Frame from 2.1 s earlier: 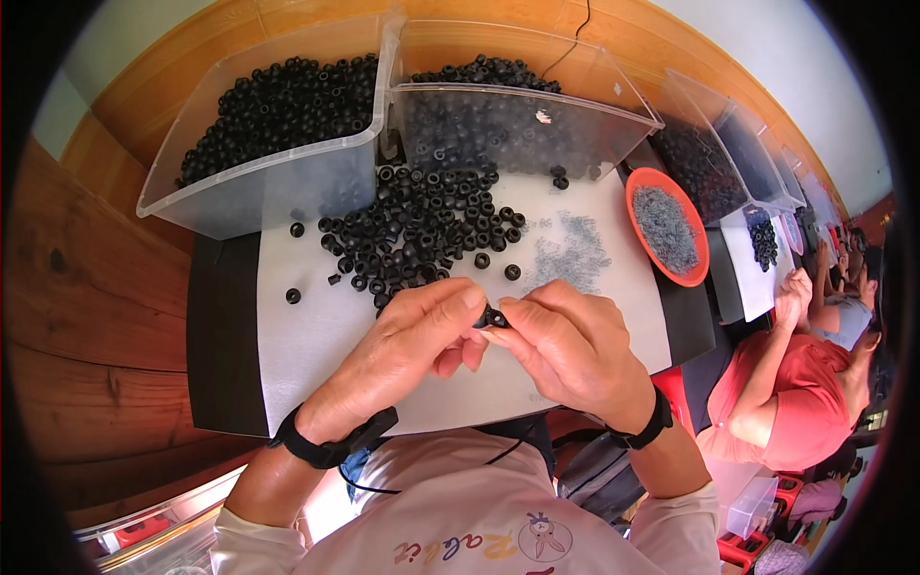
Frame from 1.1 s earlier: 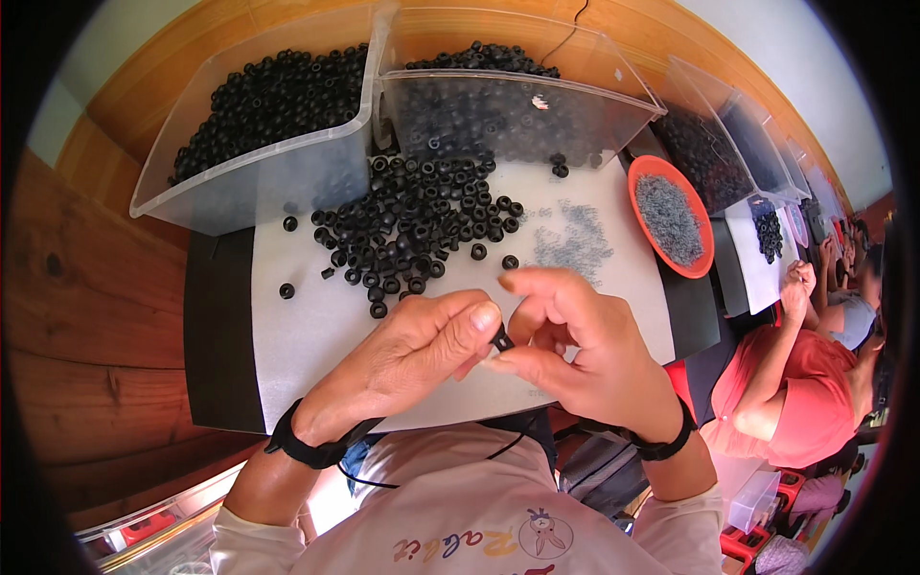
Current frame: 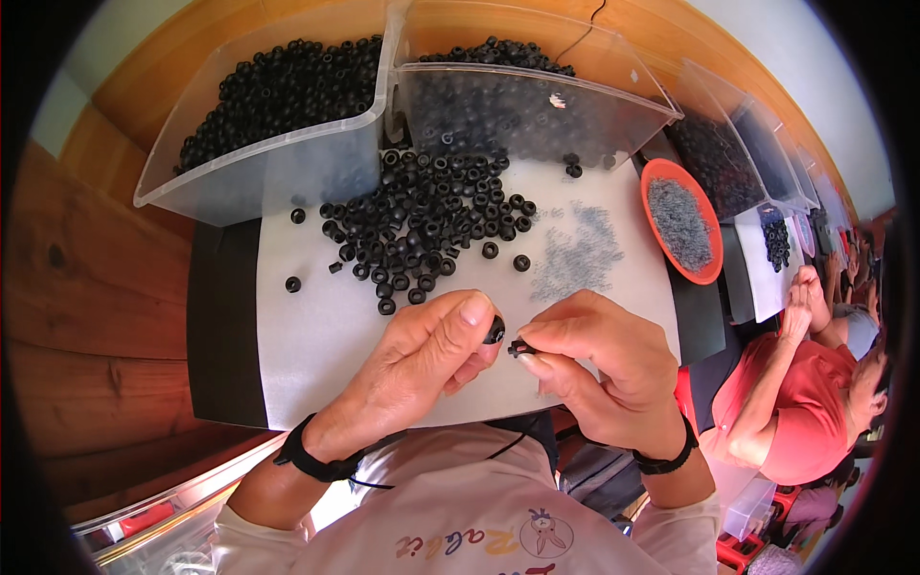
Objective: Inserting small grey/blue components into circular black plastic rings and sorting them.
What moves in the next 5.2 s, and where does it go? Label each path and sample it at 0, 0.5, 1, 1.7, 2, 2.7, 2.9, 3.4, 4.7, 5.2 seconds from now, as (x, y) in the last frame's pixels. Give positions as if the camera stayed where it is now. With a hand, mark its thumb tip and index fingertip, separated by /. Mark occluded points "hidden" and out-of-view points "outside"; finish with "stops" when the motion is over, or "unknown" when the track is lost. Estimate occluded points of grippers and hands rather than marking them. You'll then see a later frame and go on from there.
black plastic ring: (493, 331) (495, 346) (499, 354) (501, 368) (499, 368) (509, 401) (508, 400) (509, 416) (585, 338) hidden
black plastic insert: (520, 348) (508, 357) (504, 363) (513, 375) (506, 377) (514, 406) (513, 404) hidden hidden hidden
left hand: (473, 295)/(491, 356) (487, 317)/(472, 367) (496, 328)/(476, 368) (497, 347)/(482, 378) (495, 345)/(481, 384) (506, 376)/(514, 398) (507, 369)/(516, 404) (500, 382)/(498, 423) (378, 276)/(432, 372) (373, 283)/(396, 353)
right hand: (524, 361)/(530, 339) (510, 372)/(515, 355) (517, 375)/(505, 367) (510, 393)/(517, 374) (509, 389)/(508, 381) (501, 424)/(492, 347) (501, 428)/(489, 353) (498, 430)/(482, 385) (573, 356)/(588, 320) (603, 100)/(616, 123)

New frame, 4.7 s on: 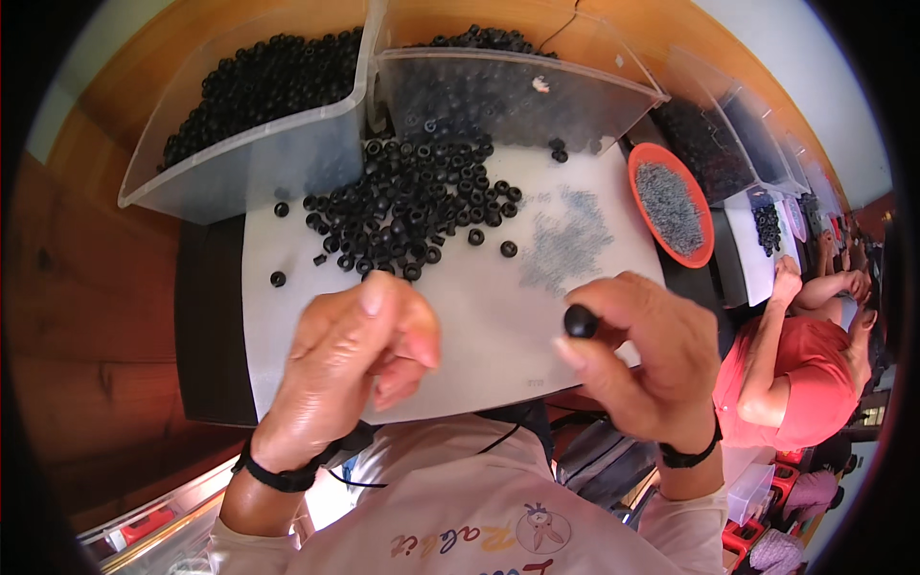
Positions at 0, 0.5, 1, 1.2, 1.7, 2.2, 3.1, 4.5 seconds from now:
black plastic ring with insert: (559, 154) (559, 154) (559, 154) (559, 154) (559, 157) (537, 183) (453, 280) (464, 314)
left hand: (361, 260)/(421, 360) (357, 268)/(383, 341) (406, 291)/(411, 359) (415, 292)/(416, 356) (424, 288)/(423, 351) (426, 290)/(424, 353) (414, 275)/(440, 294) (448, 295)/(448, 276)
right hand: (567, 340)/(581, 301) (590, 83)/(604, 106) (593, 48)/(592, 56) (578, 127)/(576, 133) (583, 169)/(568, 157) (578, 179)/(558, 159) (454, 296)/(453, 263) (455, 345)/(466, 289)

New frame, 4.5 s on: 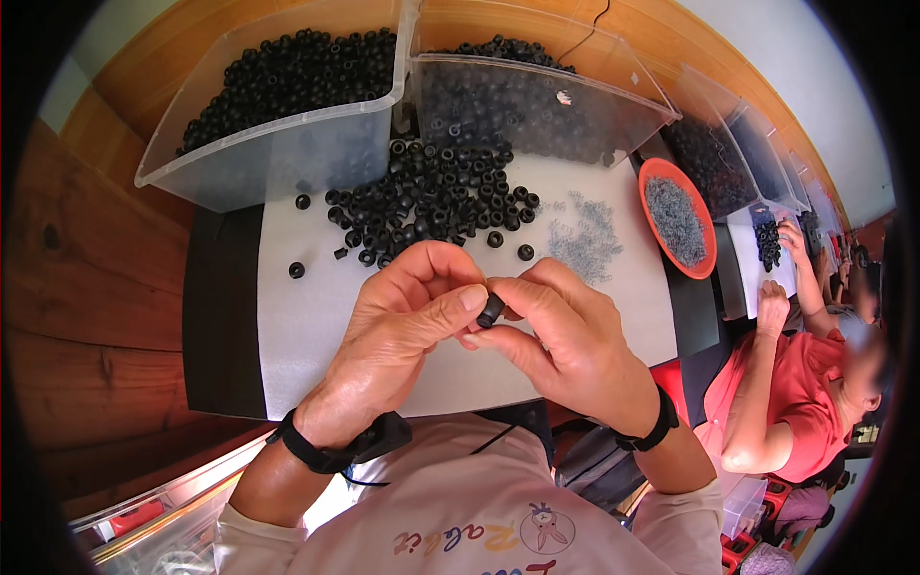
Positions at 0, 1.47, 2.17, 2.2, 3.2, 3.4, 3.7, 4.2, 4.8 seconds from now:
black plastic ring with insert: (489, 309) (507, 336) (501, 319) (503, 317) (495, 328) (492, 332) (492, 338) (478, 332) (483, 333)
left hand: (479, 290)/(476, 272) (499, 322)/(499, 324) (489, 323)/(498, 314) (489, 321)/(498, 312) (481, 316)/(492, 326) (474, 316)/(487, 329) (454, 313)/(482, 334) (436, 316)/(471, 319) (441, 325)/(474, 322)
right hand: (478, 339)/(494, 285) (489, 355)/(483, 305) (508, 333)/(508, 301) (505, 336)/(509, 301) (495, 338)/(505, 322) (491, 342)/(500, 327) (488, 348)/(495, 331) (473, 340)/(481, 309) (472, 339)/(486, 317)

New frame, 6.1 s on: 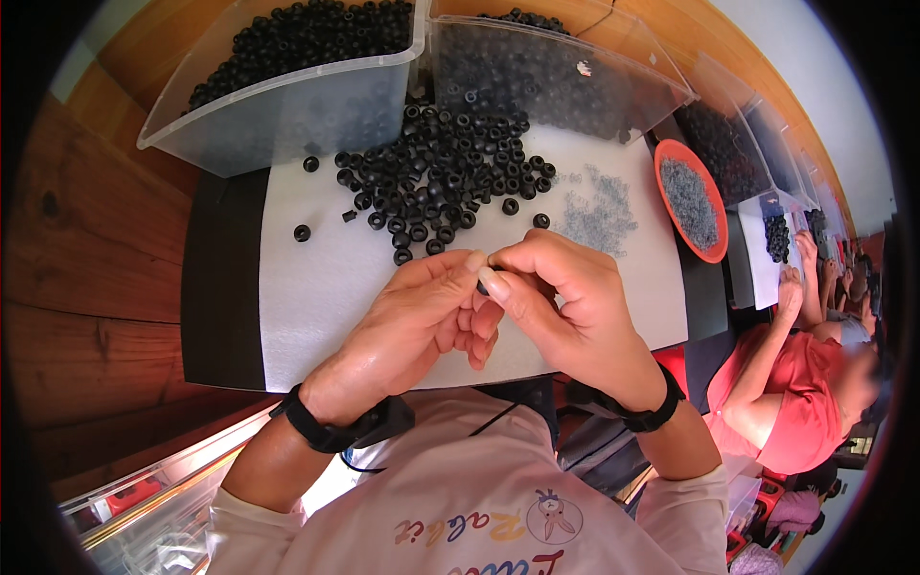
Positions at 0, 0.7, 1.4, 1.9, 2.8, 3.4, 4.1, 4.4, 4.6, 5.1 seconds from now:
black plastic ring with insert: (487, 283) (485, 265) (481, 292) (491, 298) hidden hidden hidden hidden hidden hidden
black plastic ring: (540, 221) (540, 221) (540, 221) (540, 221) (540, 221) (531, 221) hidden hidden hidden (509, 201)
left hand: (470, 248)/(491, 294) (482, 260)/(487, 274) (469, 285)/(481, 295) (477, 287)/(492, 299) (433, 254)/(461, 291) (391, 185)/(429, 219) (410, 143)/(440, 177) (436, 164)/(452, 196) (447, 175)/(458, 208) (429, 163)/(445, 195)
right hand: (490, 286)/(485, 275) (480, 288)/(503, 268) (480, 311)/(494, 285) (489, 307)/(512, 303) (612, 141)/(607, 127) (543, 221)/(536, 214) (509, 206)/(505, 199) (498, 203)/(502, 199) (495, 206)/(494, 203) (530, 219)/(519, 205)

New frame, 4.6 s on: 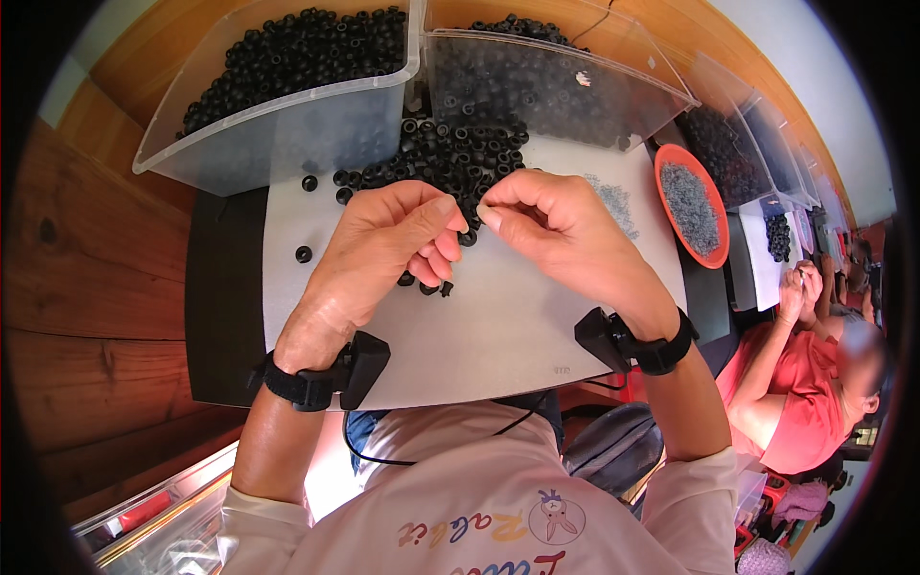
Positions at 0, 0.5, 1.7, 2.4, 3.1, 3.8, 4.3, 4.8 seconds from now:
black plastic ring: hidden (510, 217) (543, 219) (575, 196) (490, 190) (505, 213) (490, 209) (479, 201)
small grey-blue component: hidden hidden hidden hidden hidden (532, 181) (487, 185) (485, 193)
left hand: (448, 196)/(459, 229) (429, 184)/(446, 216) (490, 202)/(503, 247) (533, 156)/(551, 204) (456, 163)/(484, 191) (475, 186)/(497, 223) (468, 184)/(486, 226) (455, 178)/(477, 218)
right hand: (497, 224)/(496, 221) (531, 233)/(521, 220) (537, 243)/(538, 214) (610, 230)/(604, 217) (599, 203)/(594, 194) (549, 197)/(539, 184) (504, 195)/(494, 182) (523, 228)/(492, 185)

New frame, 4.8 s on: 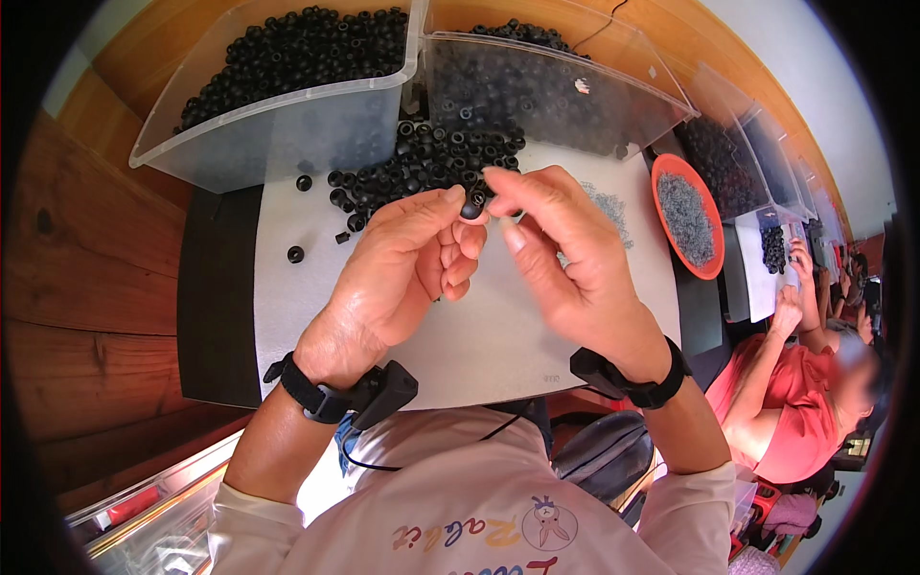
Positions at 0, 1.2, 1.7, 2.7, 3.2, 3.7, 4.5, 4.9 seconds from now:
black plastic ring: (471, 206) (451, 207) (457, 217) (487, 257) (497, 271) (513, 291) (498, 262) (489, 270)
black plastic insert: hidden (475, 242) (490, 230) (518, 256) (527, 286) (529, 299) (521, 264) (524, 285)
left hand: (449, 182)/(470, 223) (432, 177)/(453, 220) (434, 190)/(452, 227) (481, 231)/(488, 259) (493, 247)/(498, 280) (513, 264)/(508, 298) (494, 235)/(501, 273) (483, 241)/(486, 283)
right hand: (516, 234)/(486, 189) (507, 247)/(497, 238) (497, 241)/(488, 228) (522, 273)/(524, 251) (517, 309)/(539, 273) (517, 317)/(543, 288) (528, 279)/(531, 263) (523, 299)/(532, 275)

